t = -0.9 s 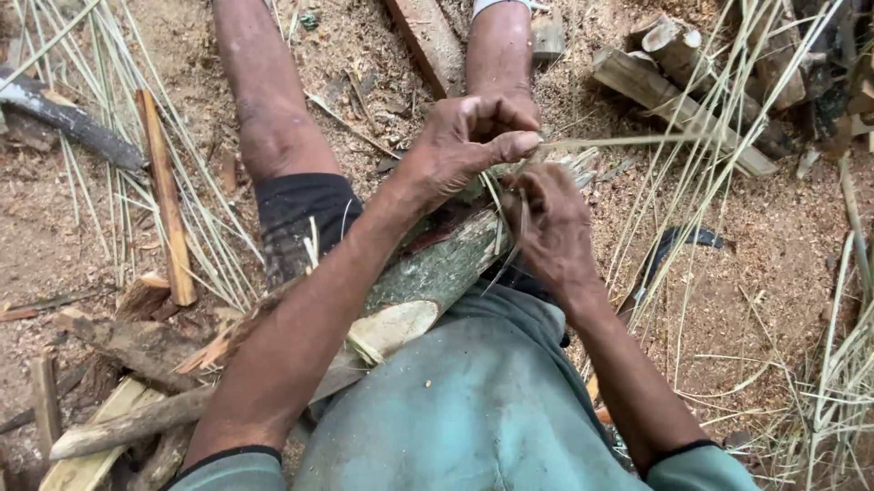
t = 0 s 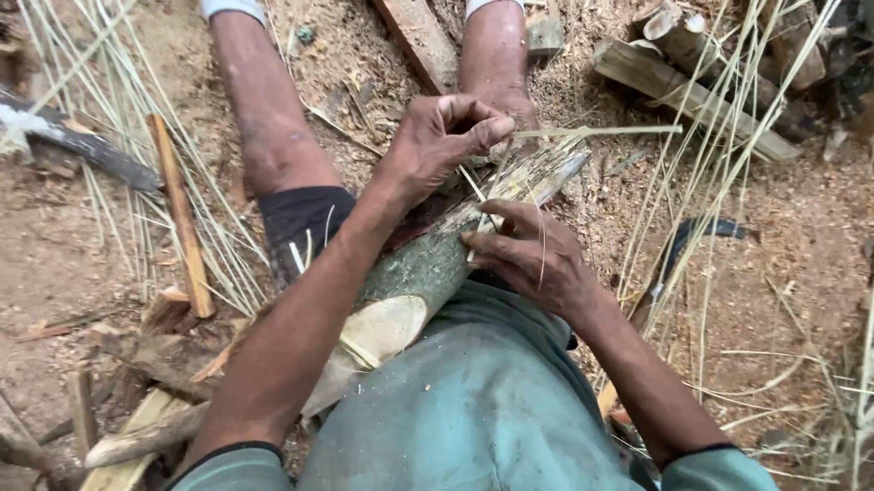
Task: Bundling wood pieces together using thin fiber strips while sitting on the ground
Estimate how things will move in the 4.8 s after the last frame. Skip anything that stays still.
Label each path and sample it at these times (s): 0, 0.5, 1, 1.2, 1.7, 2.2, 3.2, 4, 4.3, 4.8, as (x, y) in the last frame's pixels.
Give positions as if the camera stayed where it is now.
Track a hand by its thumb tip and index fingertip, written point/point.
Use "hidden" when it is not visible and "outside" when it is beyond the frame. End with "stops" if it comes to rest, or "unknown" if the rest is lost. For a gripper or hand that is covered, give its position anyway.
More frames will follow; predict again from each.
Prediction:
thin pale fiber tying strip: (498, 164) (495, 222) (518, 230) (535, 227) (504, 216) (494, 198) (492, 195) (507, 199) (498, 187) (496, 202)
left hand: (510, 124)/(504, 125) (500, 164)/(495, 166) (512, 199)/(506, 200) (546, 223)/(513, 209) (516, 166)/(486, 186) (490, 130)/(490, 155) (526, 216)/(525, 164) (511, 216)/(500, 194) (503, 206)/(504, 151) (510, 202)/(508, 178)
right hand: (474, 255)/(469, 238) (468, 273)/(457, 284) (604, 186)/(562, 215) (656, 101)/(633, 119) (548, 116)/(523, 102) (519, 138)/(517, 132) (487, 201)/(509, 185) (504, 195)/(509, 175) (511, 176)/(509, 163) (524, 216)/(537, 194)

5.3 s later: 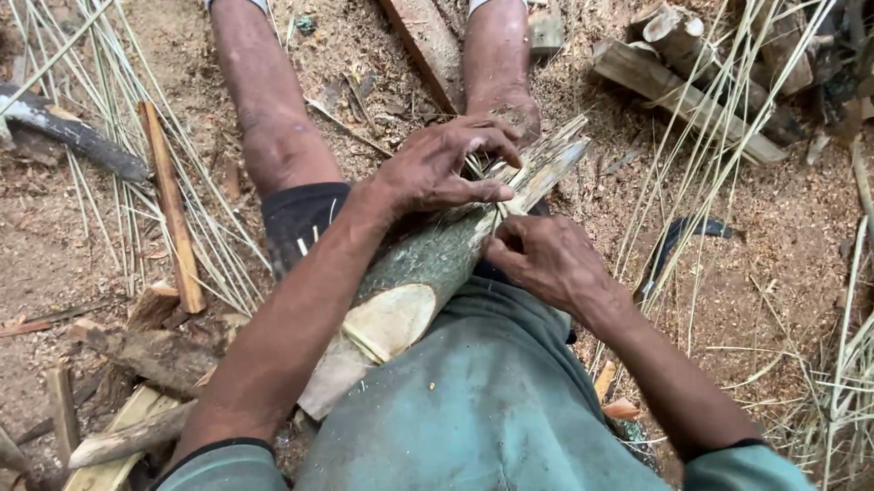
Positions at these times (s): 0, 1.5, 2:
bundle of split wood pieces: (437, 252) (445, 231) (440, 266)
thin pale fiber tying strip: (497, 199) (517, 209) (503, 211)
left hand: (513, 196)/(509, 160) (460, 274)/(440, 182) (433, 184)/(415, 164)
right hand: (494, 247)/(507, 260) (558, 228)/(546, 265) (519, 313)/(482, 289)

